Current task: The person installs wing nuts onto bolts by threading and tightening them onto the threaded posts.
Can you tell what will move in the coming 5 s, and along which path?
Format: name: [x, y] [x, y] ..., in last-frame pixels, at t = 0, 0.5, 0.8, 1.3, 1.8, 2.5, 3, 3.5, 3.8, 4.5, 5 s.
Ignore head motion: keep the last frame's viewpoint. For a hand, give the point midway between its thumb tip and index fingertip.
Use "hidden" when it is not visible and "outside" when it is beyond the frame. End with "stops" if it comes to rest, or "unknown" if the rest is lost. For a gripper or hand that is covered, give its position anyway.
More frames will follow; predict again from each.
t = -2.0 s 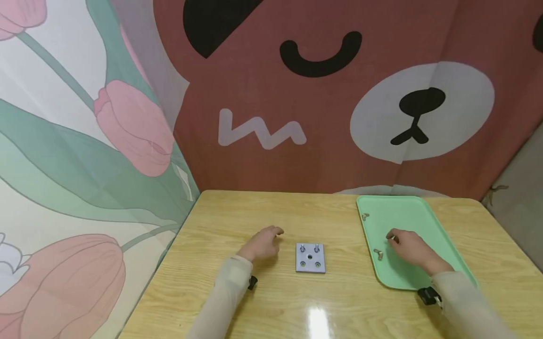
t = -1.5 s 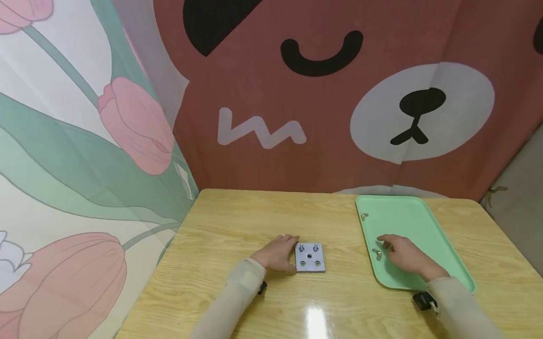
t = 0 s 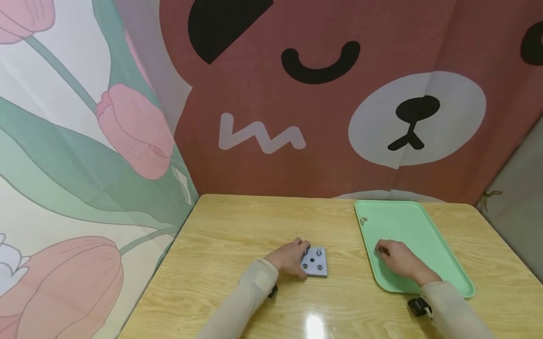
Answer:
metal wing nut: [378, 253] [382, 254] [376, 250] [357, 248] [336, 245] [323, 241] stops
right hand: [379, 254] [384, 256] [376, 252] [358, 250] [337, 248] [326, 243] [325, 244] [328, 244] [326, 244] [325, 244] [325, 239]

